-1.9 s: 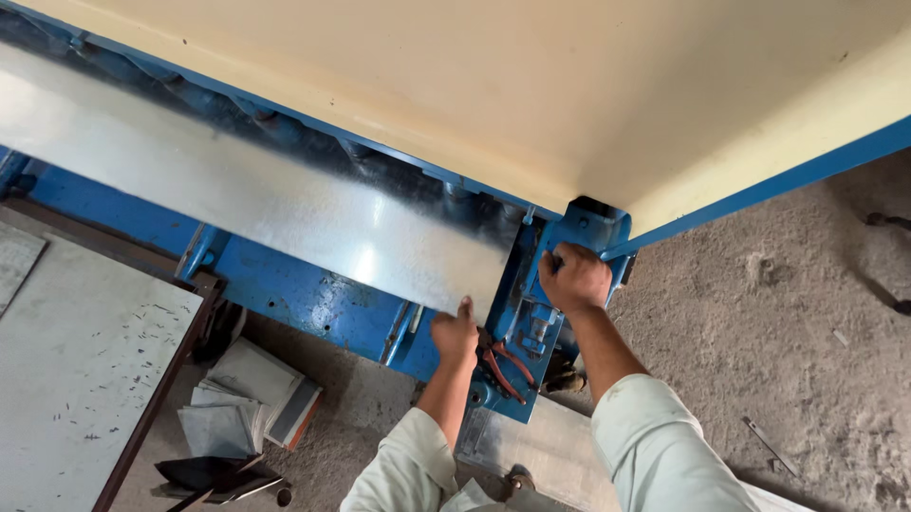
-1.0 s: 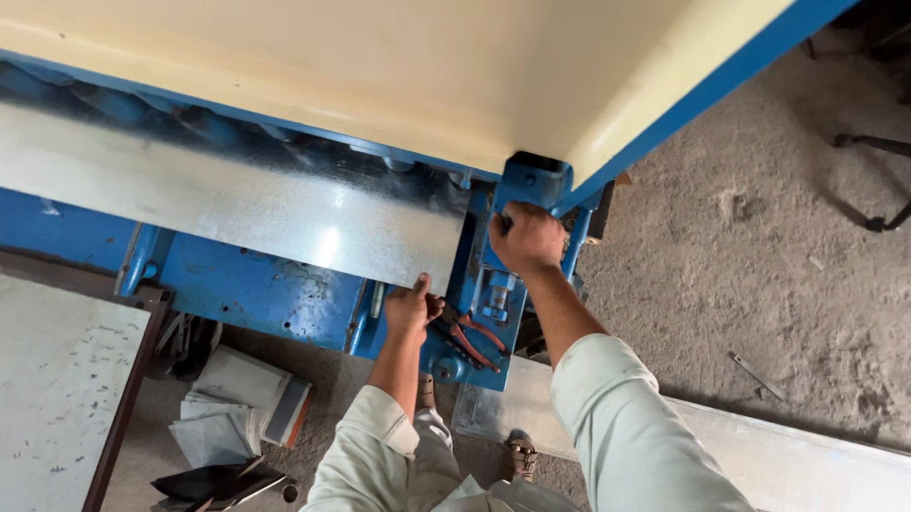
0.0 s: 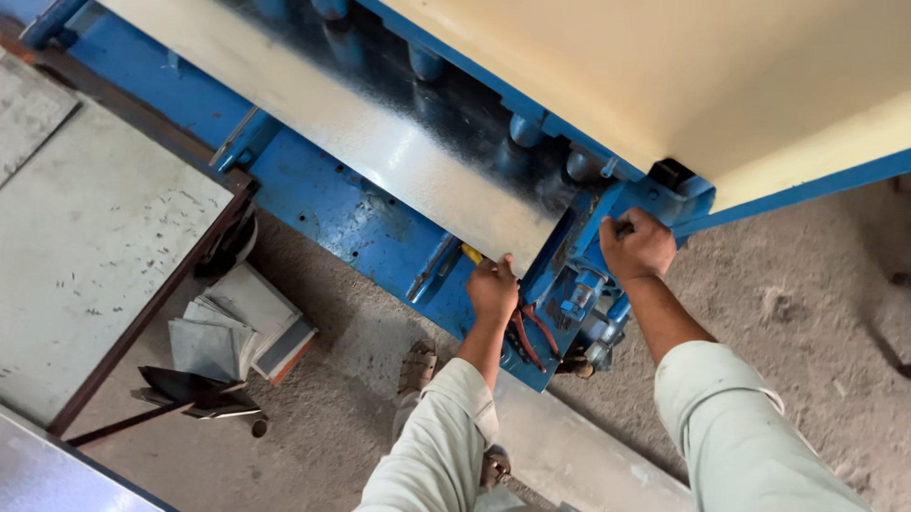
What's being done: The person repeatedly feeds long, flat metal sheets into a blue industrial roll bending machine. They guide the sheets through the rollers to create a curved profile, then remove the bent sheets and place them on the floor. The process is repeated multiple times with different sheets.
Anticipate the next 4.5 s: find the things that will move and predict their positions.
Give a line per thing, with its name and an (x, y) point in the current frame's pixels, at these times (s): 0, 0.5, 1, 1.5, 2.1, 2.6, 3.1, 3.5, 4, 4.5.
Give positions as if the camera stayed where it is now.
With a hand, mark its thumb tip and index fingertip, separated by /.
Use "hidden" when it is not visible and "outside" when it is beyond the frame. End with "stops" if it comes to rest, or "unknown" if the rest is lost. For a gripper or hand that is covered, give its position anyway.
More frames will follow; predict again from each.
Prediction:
long plain galvanized metal sheet: (356, 114) (389, 139) (343, 108) (330, 101) (343, 103) (350, 97) (357, 112) (352, 104) (363, 111) (394, 135)
left hand: (508, 255)/(509, 271) (512, 254)/(514, 269) (516, 257)/(518, 269) (519, 260)/(517, 274) (520, 260)/(518, 279) (514, 260)/(515, 276) (514, 269)/(514, 275) (515, 271)/(520, 274) (525, 261)/(529, 270) (524, 263)/(529, 270)

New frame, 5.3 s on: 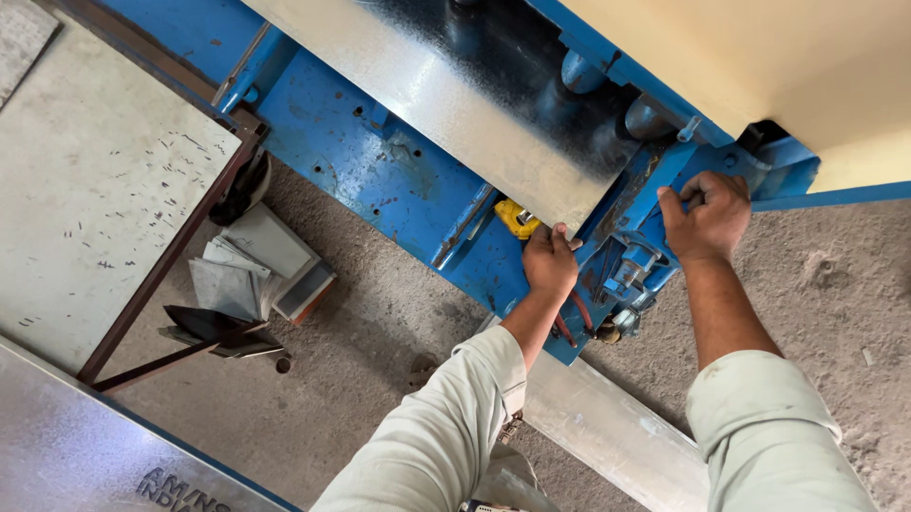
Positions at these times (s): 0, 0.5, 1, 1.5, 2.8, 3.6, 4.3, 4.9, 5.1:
long plain galvanized metal sheet: (448, 92) (452, 98) (452, 101) (451, 96) (386, 55) (361, 35) (363, 23) (364, 38) (388, 54)

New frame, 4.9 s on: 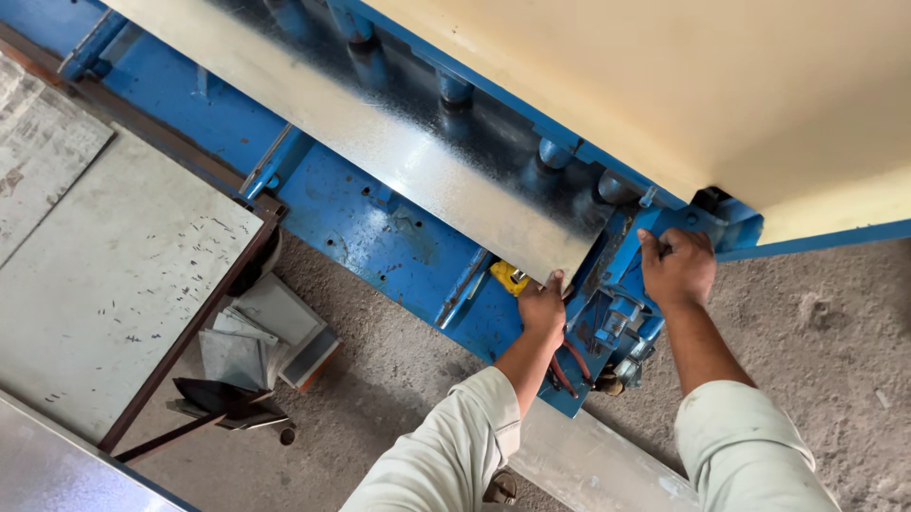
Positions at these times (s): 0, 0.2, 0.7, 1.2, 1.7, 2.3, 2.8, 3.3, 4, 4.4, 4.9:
long plain galvanized metal sheet: (370, 125) (389, 137) (380, 244) (305, 449) outside outside outside outside outside outside (507, 326)
left hand: (558, 271)/(554, 271) (558, 274)/(555, 270) (472, 372)/(479, 372) outside outside outside outside outside outside outside outside
right hand: (639, 232)/(661, 258) (640, 231)/(660, 257) (666, 225)/(662, 244) (590, 498)/(565, 496) outside outside outside outside outside outside outside

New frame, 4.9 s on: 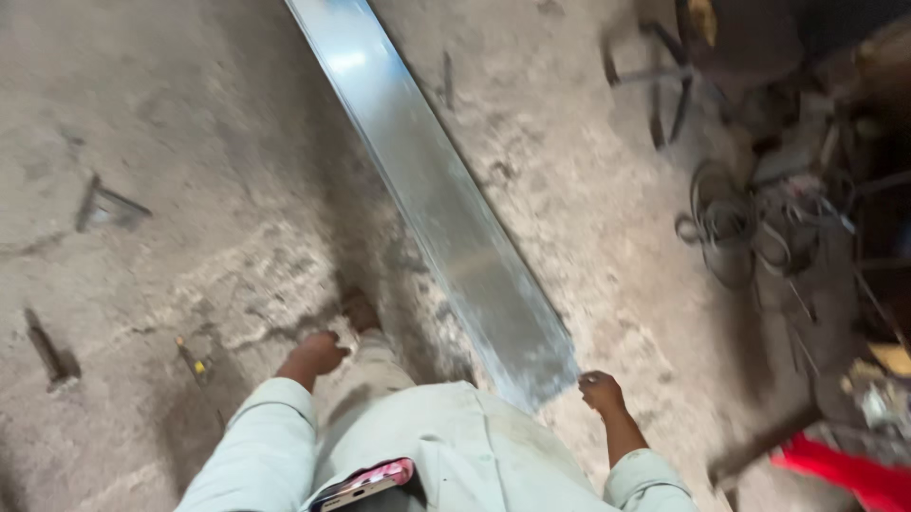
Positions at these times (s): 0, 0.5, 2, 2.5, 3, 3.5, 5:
left hand: (350, 349)/(337, 336) (311, 239)/(301, 234) outside outside outside outside outside
right hand: (580, 371)/(579, 369) (480, 215)/(482, 209) outside outside outside outside outside

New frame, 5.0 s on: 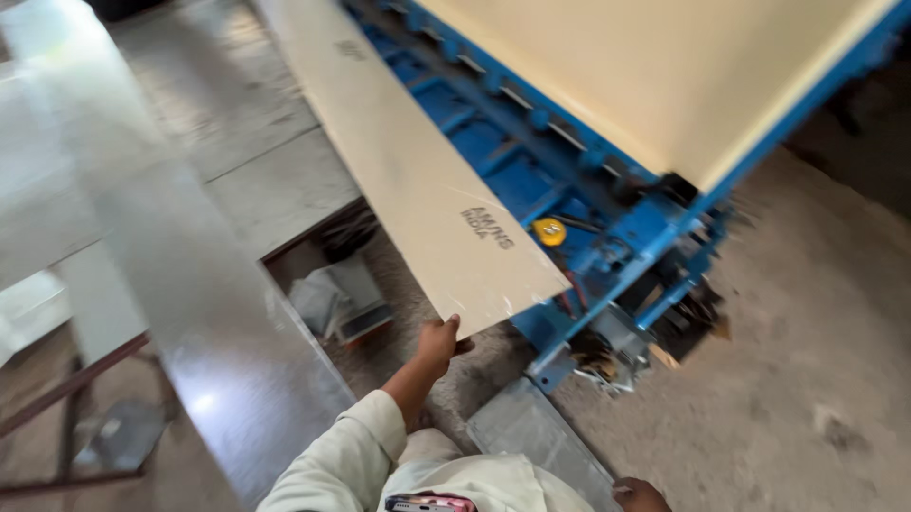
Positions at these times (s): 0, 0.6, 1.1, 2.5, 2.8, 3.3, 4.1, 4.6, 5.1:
long galvanized sheet stamped AM/NS INDIA: (399, 149) (419, 121) (446, 137) (482, 150) (488, 155) (488, 159) (487, 156) stops
left hand: (454, 315)/(456, 322) (509, 280)/(511, 287) (541, 262)/(539, 280) (567, 253)/(564, 267) (567, 258)/(566, 271) (558, 251)/(559, 265) stops
right hand: (605, 485)/(607, 481) (601, 456)/(608, 457) (592, 393)/(597, 392) (621, 230)/(632, 241) (622, 227)/(632, 238) stops

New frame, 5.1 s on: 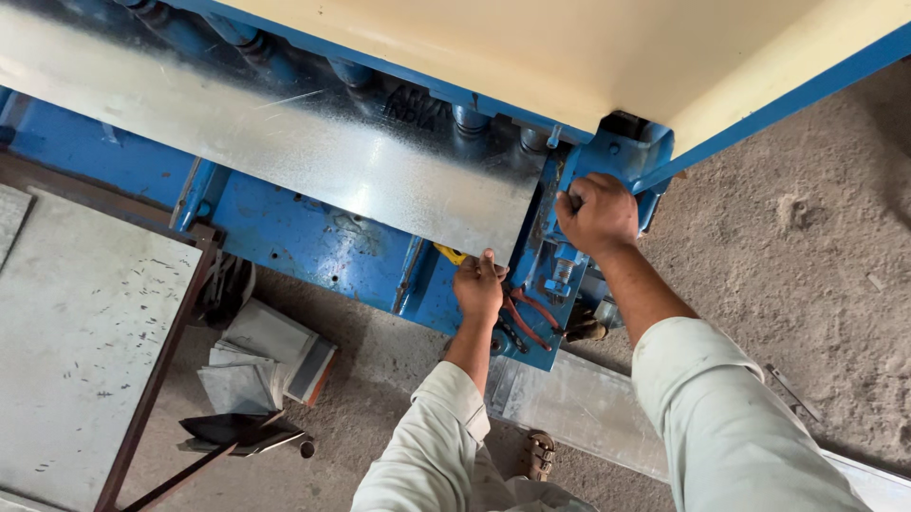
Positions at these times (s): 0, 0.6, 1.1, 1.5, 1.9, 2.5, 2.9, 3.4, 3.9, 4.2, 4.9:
long galvanized sheet stamped AM/NS INDIA: (285, 135) (283, 135) (291, 135) (291, 140) (284, 139) (354, 160) (391, 170) (409, 168) stops
left hand: (489, 250)/(495, 263) (488, 253)/(492, 268) (497, 250)/(498, 263) (498, 255)/(503, 258) (499, 257)/(503, 255) (507, 249)/(517, 258) (506, 241)/(511, 260) stops

